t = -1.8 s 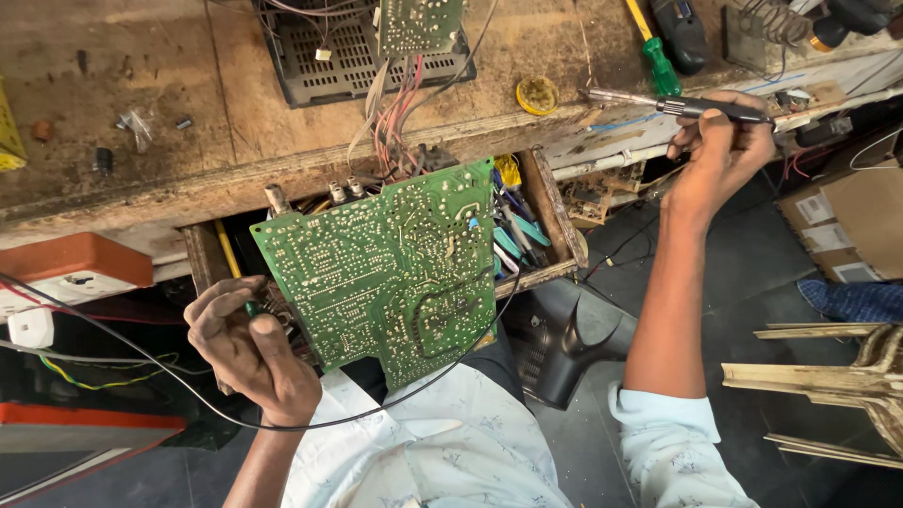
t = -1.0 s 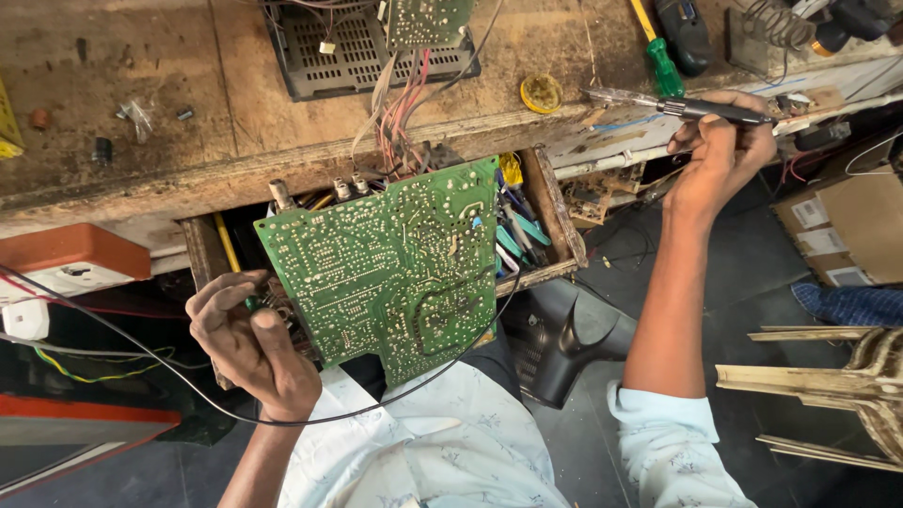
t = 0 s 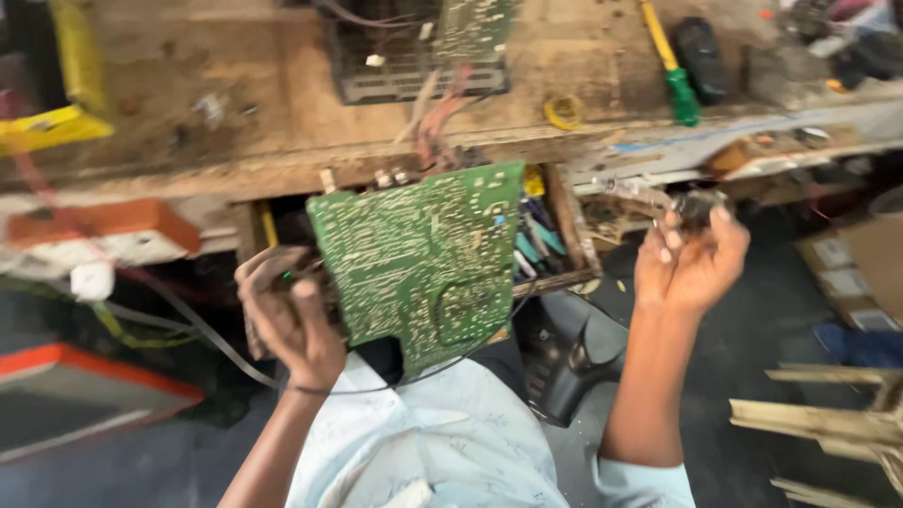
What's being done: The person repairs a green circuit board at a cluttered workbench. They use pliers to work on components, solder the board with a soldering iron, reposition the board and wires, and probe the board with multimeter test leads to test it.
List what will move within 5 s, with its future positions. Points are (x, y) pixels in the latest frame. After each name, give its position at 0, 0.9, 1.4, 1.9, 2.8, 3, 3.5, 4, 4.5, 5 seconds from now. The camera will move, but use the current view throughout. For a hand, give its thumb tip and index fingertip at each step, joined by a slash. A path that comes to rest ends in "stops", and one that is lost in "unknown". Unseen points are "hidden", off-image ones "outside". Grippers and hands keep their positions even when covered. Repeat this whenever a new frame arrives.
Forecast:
large green circuit board: (419, 262) (433, 265) (433, 264) (432, 265) (407, 260) (408, 257) (404, 253) (402, 254) (401, 252) (401, 241)
black-handled soldering iron: (663, 200) (536, 250) (519, 282) (522, 279) (764, 156) (715, 145) (736, 102) (752, 99) (768, 96) (783, 93)
screwdriver with green handle and yellow shaft: (674, 75) (674, 75) (674, 75) (674, 75) (674, 75) (677, 74) (636, 71) stops
black oval plastic device: (700, 59) (700, 59) (700, 59) (700, 59) (700, 59) (700, 59) (707, 58) (724, 27) (690, 42) (690, 42)
left hand: (308, 284)/(286, 257) (336, 274)/(331, 263) (337, 274)/(332, 264) (336, 273)/(331, 265) (323, 278)/(316, 269) (320, 277)/(312, 270) (318, 282)/(310, 277) (317, 279)/(314, 275) (314, 279)/(310, 269) (319, 262)/(317, 260)
right hand: (723, 214)/(696, 213) (583, 278)/(580, 254) (541, 326)/(557, 296) (547, 321)/(558, 291) (721, 196)/(735, 175) (674, 113)/(734, 81) (680, 89)/(762, 45) (759, 26)/(809, 15) (810, 46)/(811, 46) (834, 81)/(816, 88)

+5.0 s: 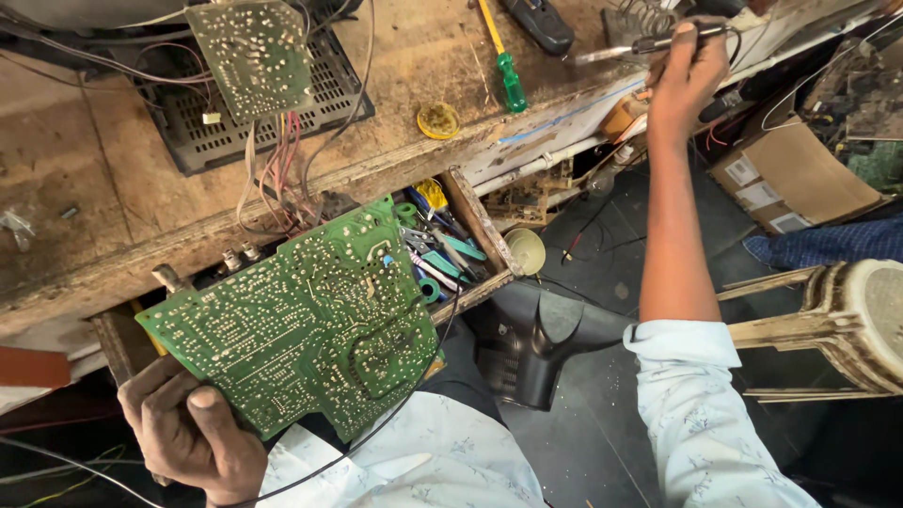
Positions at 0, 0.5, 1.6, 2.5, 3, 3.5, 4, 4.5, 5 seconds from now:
large green circuit board: (303, 319) (303, 323) (303, 336) (302, 316) (300, 317) (302, 320) (298, 320) (298, 321) (311, 337)
black-handled soldering iron: (649, 45) (647, 48) (622, 15) (634, 41) (636, 40) (637, 42) (640, 47) (642, 51) (648, 68)
left hand: (201, 387)/(207, 376) (200, 395)/(205, 381) (203, 410)/(202, 395) (204, 383)/(207, 368) (202, 382)/(206, 368) (206, 382)/(208, 372) (199, 385)/(204, 372) (201, 386)/(203, 373) (209, 410)/(202, 399)
right hand: (690, 24)/(676, 34) (695, 27)/(684, 32) outside/(662, 1) (667, 20)/(659, 22) (673, 19)/(665, 23) (674, 23)/(665, 32) (682, 32)/(676, 34) (688, 36)/(681, 39) (711, 57)/(691, 69)

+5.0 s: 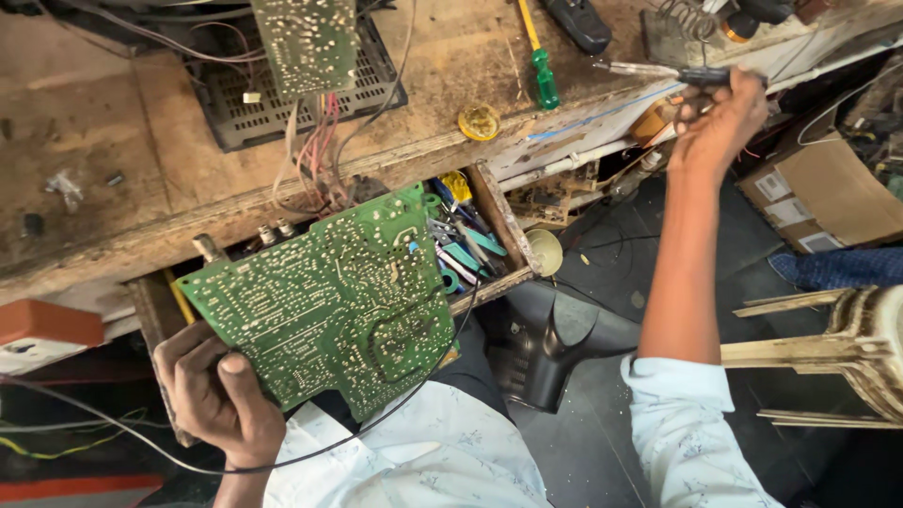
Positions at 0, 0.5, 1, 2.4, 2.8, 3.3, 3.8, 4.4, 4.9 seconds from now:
large green circuit board: (332, 299) (351, 304) (353, 306) stops
black-handled soldering iron: (683, 75) (555, 216) (470, 257) (465, 257) (467, 258) (467, 257) (467, 256) (466, 256) (464, 273)
left hand: (237, 350)/(230, 342) (247, 341)/(239, 330) stops
right hand: (748, 68)/(726, 79) (619, 211)/(594, 217) (537, 259)/(508, 264) (529, 259)/(497, 264) (530, 261)/(500, 266) (529, 259)/(499, 264) (530, 260)/(501, 262) (527, 265)/(503, 256) (524, 292)/(521, 266)

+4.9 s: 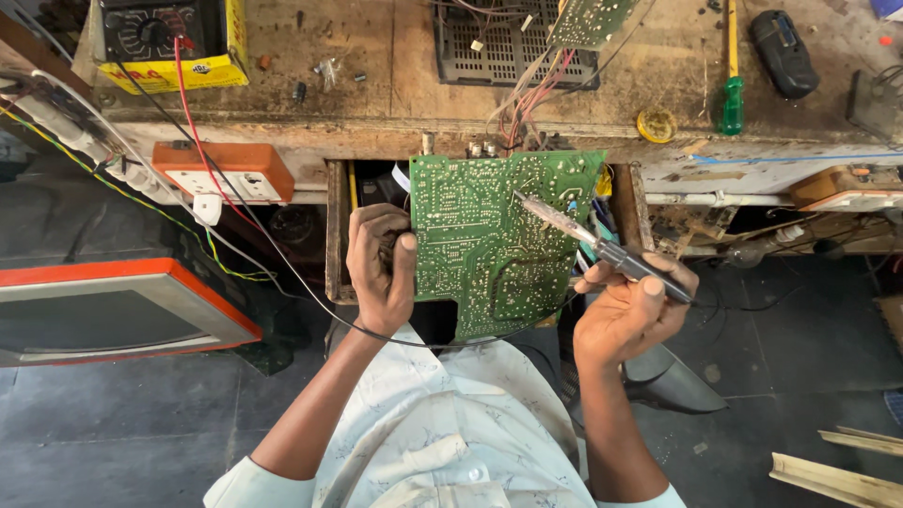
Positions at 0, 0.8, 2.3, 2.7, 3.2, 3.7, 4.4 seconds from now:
black-handled soldering iron: (601, 247) (608, 241) (595, 237) (576, 246) stops
left hand: (413, 233)/(404, 222) (507, 209)/(494, 188) (502, 201)/(495, 186) stops
right hand: (656, 279)/(656, 259) (662, 277)/(663, 258) (653, 269)/(640, 248) (627, 276)/(613, 259) (634, 278)/(623, 259) (638, 286)/(630, 265) (627, 282)/(618, 263)

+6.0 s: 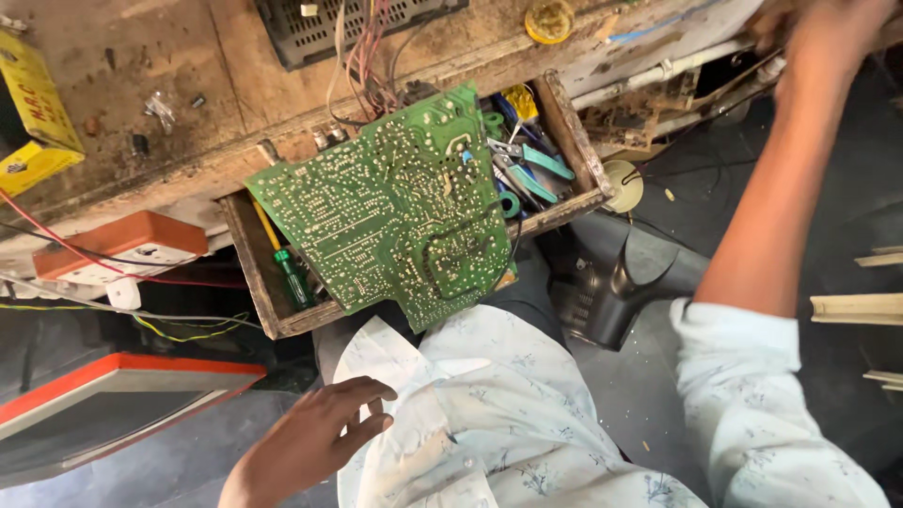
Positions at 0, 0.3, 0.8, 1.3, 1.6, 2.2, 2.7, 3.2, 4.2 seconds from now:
teal-handled cutting pliers: (531, 168) (528, 168) (525, 168) (495, 323) (460, 343) (442, 235) (442, 236) (432, 235) (444, 237)
left hand: (388, 423)/(392, 397) (395, 403)/(400, 377) (433, 381)/(438, 358) (480, 294)/(483, 274) (457, 309)/(453, 289) (379, 166)/(385, 142) (382, 163)/(378, 144) (395, 170)/(390, 136) (382, 169)/(375, 148)
right hand: outside (525, 169)/(521, 143) (534, 158)/(535, 136) (494, 337)/(486, 303) (454, 365)/(431, 363) (440, 241)/(398, 247) (435, 237)/(391, 247) (432, 233)/(403, 257) (440, 252)/(413, 258)

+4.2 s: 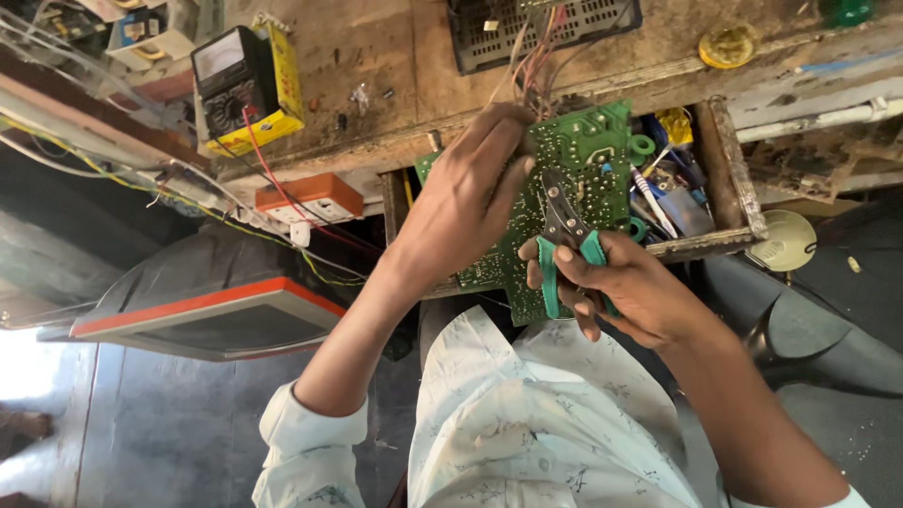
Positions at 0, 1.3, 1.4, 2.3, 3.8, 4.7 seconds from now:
large green circuit board: (529, 205) (523, 201) (523, 199) (520, 204) (541, 200) (519, 177)
teal-handled cutting pliers: (566, 237) (557, 228) (557, 228) (576, 227) (643, 183) (643, 183)
left hand: (524, 166)/(522, 147) (511, 184)/(520, 161) (513, 183)/(521, 161) (496, 203)/(524, 173) (492, 304)/(453, 254) (447, 221)/(413, 192)
right hand: (558, 253)/(530, 255) (547, 241)/(526, 253) (548, 240)/(529, 252) (545, 239)/(556, 250) (640, 244)/(649, 214) (584, 278)/(629, 192)

